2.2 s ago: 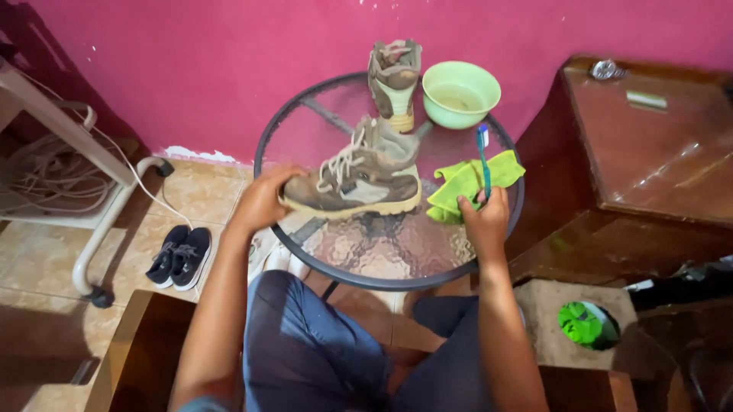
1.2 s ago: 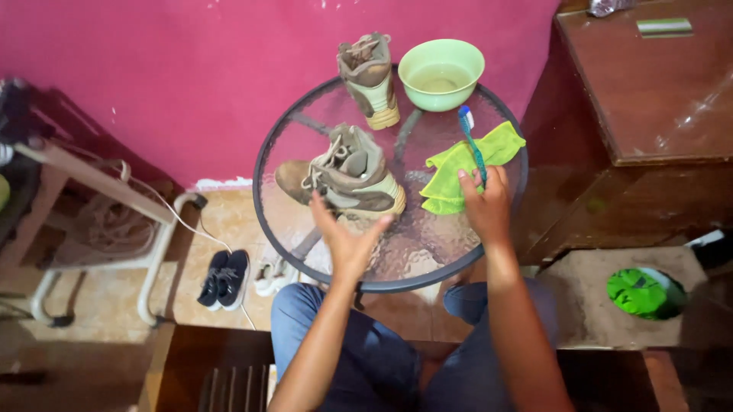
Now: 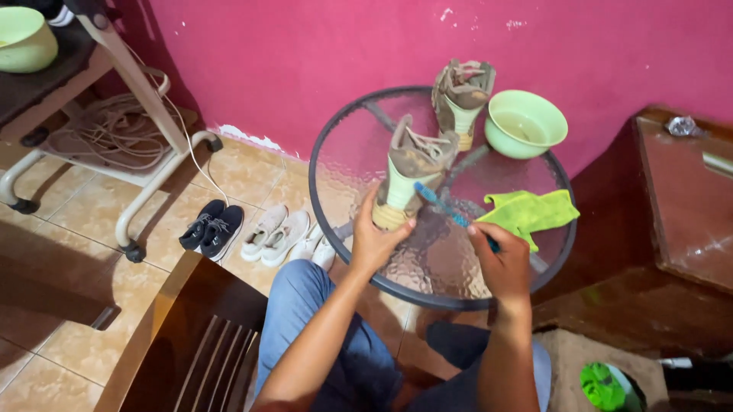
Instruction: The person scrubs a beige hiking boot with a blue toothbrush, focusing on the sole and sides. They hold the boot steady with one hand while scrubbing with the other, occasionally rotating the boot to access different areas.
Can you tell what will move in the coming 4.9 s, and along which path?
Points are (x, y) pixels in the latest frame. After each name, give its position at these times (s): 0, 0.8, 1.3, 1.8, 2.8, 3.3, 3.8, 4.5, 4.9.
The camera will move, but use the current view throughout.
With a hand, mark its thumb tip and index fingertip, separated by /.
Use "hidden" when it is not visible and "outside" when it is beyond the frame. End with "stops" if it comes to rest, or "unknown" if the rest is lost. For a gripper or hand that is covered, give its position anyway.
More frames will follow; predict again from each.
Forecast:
beige hiking boot: (410, 172) (451, 196) (451, 195) (452, 195) (445, 194) (434, 190) (435, 193) (429, 193) (429, 195)
blue toothbrush: (456, 216) (475, 247) (462, 226) (467, 244) (456, 240) (455, 238) (461, 233) (483, 223) (469, 229)
left hand: (417, 225)/(379, 184) (443, 249)/(418, 206) (443, 249)/(421, 206) (442, 252)/(417, 206) (441, 250)/(413, 204) (435, 243)/(400, 200) (432, 246)/(400, 200) (430, 248)/(397, 205) (428, 247)/(395, 206)
right hand: (470, 229)/(467, 231) (492, 266)/(489, 265) (472, 246)/(472, 248) (480, 272)/(487, 266) (465, 262)/(470, 264) (470, 251)/(468, 249) (482, 242)/(486, 236) (497, 233)/(498, 232) (482, 238)/(483, 234)

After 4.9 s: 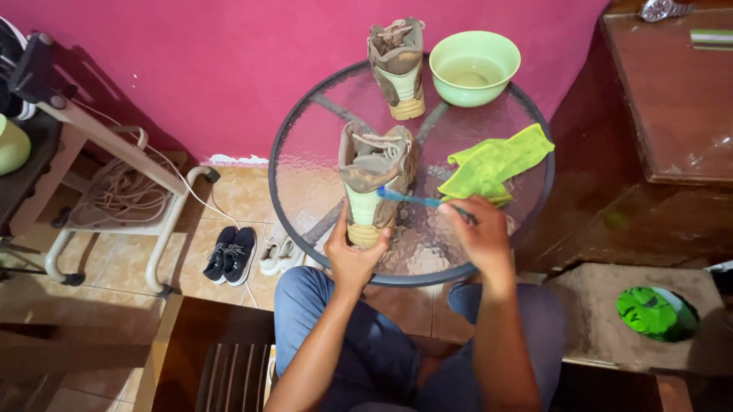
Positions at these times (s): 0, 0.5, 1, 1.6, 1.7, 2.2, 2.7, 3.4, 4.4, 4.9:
beige hiking boot: (374, 181) (380, 182) (382, 182) (382, 178) (381, 178) (371, 165) (383, 163) (360, 159) (346, 159) (357, 157)
blue toothbrush: (427, 203) (426, 204) (431, 204) (410, 231) (422, 224) (415, 207) (412, 216) (426, 205) (396, 193) (392, 201)
left hand: (390, 233)/(345, 202) (396, 235)/(352, 200) (398, 234)/(352, 202) (400, 237)/(353, 204) (399, 236)/(351, 205) (386, 217)/(341, 192) (397, 222)/(352, 196) (366, 206)/(329, 192) (353, 206)/(336, 195) (370, 211)/(332, 188)
right hand: (442, 208)/(444, 203) (441, 212)/(446, 209) (444, 212)/(450, 210) (426, 237)/(430, 232) (438, 227)/(442, 226) (432, 212)/(435, 211) (427, 219)/(431, 214) (443, 213)/(451, 206) (415, 201)/(415, 196) (409, 205)/(410, 202)

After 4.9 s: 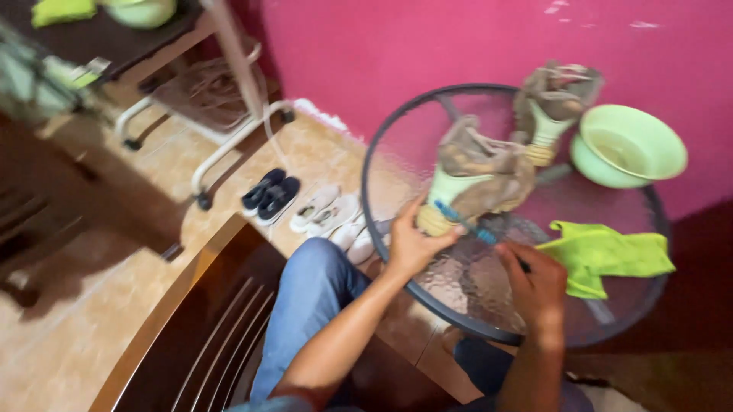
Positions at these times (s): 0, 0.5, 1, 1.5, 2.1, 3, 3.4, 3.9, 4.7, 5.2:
beige hiking boot: (479, 177) (479, 178) (481, 182) (478, 183) (473, 184) (484, 194) stops
blue toothbrush: (482, 235) (476, 232) (484, 236) (476, 241) (523, 218) (504, 258) (526, 266) (524, 265) (510, 262) (506, 263)
left hand: (464, 235)/(434, 193) (461, 234)/(432, 193) (471, 238)/(437, 192) (467, 237)/(434, 193) (468, 231)/(432, 190) (476, 253)/(447, 197) (473, 254)/(446, 204) (471, 253)/(440, 205) stops
right hand: (499, 248)/(500, 245) (494, 247)/(491, 245) (499, 250)/(495, 250) (488, 256)/(486, 251) (537, 243)/(532, 239) (523, 275)/(521, 273) (545, 283)/(548, 278) (545, 285)/(545, 281) (528, 280)/(533, 276) (524, 283)/(528, 279)

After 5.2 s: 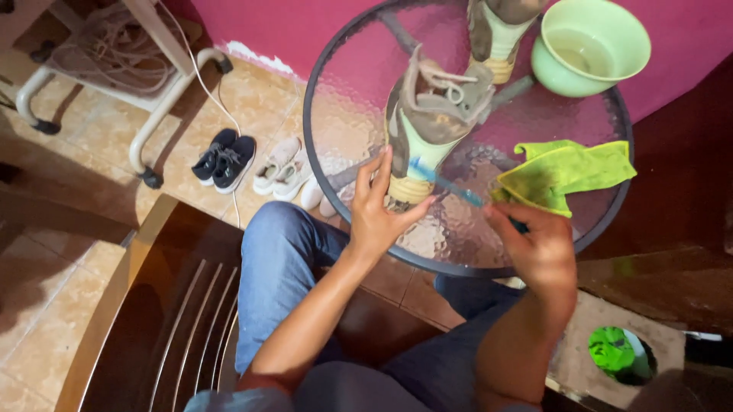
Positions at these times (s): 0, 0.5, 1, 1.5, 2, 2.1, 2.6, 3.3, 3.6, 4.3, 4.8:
blue toothbrush: (467, 196) (468, 192) (485, 194) (493, 200) (475, 196) (487, 199) (494, 203) (507, 200) (500, 197) (467, 179) (473, 174)
left hand: (431, 197)/(386, 148) (433, 200)/(395, 148) (432, 201)/(394, 150) (434, 203)/(400, 151) (436, 205)/(409, 157) (435, 203)/(404, 153) (435, 202)/(404, 154) (431, 199)/(394, 150) (425, 195)/(384, 146) stops
right hand: (487, 214)/(490, 208) (488, 208)/(491, 206) (506, 208)/(509, 206) (517, 214)/(519, 213) (491, 211)/(496, 210) (507, 214)/(511, 211) (514, 221)/(519, 218) (529, 219)/(533, 218) (522, 211)/(526, 210) (487, 186)/(486, 182) (488, 183)/(486, 182)

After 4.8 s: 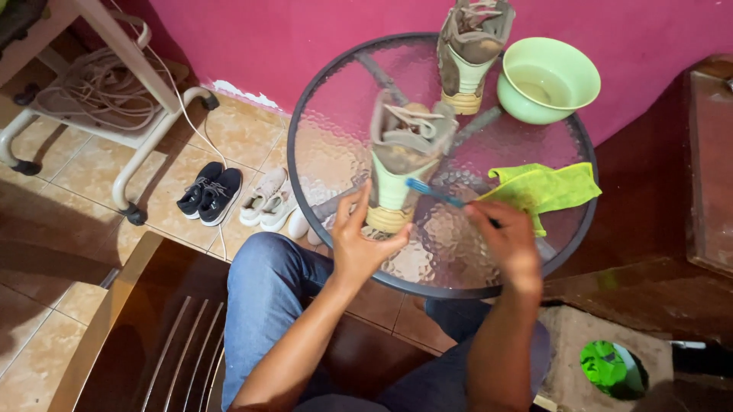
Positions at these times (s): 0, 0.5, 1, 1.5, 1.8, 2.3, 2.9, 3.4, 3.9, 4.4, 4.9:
beige hiking boot: (408, 158) (413, 158) (426, 154) (410, 147) (412, 156) (426, 163) (421, 162) (419, 162) (421, 163) (426, 164) (436, 175)
blue toothbrush: (454, 201) (456, 198) (473, 209) (477, 212) (474, 217) (480, 223) (474, 197) (467, 192) (458, 195) (470, 196) (491, 224)
left hand: (407, 228)/(367, 181) (413, 240)/(360, 168) (429, 229)/(397, 171) (423, 220)/(385, 175) (427, 231)/(389, 185) (436, 234)/(400, 189) (434, 234)/(398, 190) (433, 234)/(396, 190) (432, 234)/(396, 189) (435, 237)/(402, 192) (443, 241)/(414, 198)
right hand: (468, 210)/(466, 209) (474, 204)/(469, 203) (491, 223)/(484, 225) (498, 231)/(493, 230) (495, 235)/(490, 233) (502, 236)/(496, 235) (491, 213)/(486, 209) (482, 209)/(475, 209) (474, 208)/(467, 212) (482, 209)/(477, 207) (508, 239)/(506, 235)

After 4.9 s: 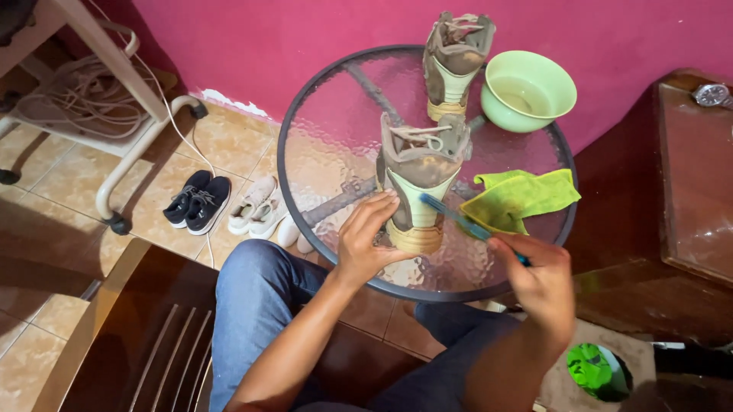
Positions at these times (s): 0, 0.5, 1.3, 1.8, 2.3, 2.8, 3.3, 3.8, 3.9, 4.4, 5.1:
beige hiking boot: (420, 181) (430, 186) (435, 190) (435, 193) (440, 195) (434, 192) (429, 190) (428, 186) (428, 185) (415, 174) (379, 172)
blue toothbrush: (474, 229) (463, 242) (448, 234) (448, 233) (443, 227) (446, 238) (447, 234) (455, 241) (453, 231) (461, 224) (464, 212)
left hand: (428, 246)/(399, 204) (431, 264)/(408, 211) (430, 270)/(413, 218) (434, 268)/(412, 220) (439, 260)/(418, 224) (437, 265)/(411, 222) (434, 262)/(408, 214) (436, 250)/(407, 212) (435, 249)/(406, 212) (426, 243)/(393, 205) (385, 242)/(353, 203)
right hand: (490, 244)/(488, 240) (483, 265)/(484, 243) (463, 257)/(464, 235) (467, 255)/(468, 235) (456, 250)/(452, 234) (464, 260)/(457, 239) (462, 255)/(461, 235) (473, 261)/(465, 240) (473, 247)/(466, 230) (476, 241)/(471, 225) (480, 226)/(473, 219)

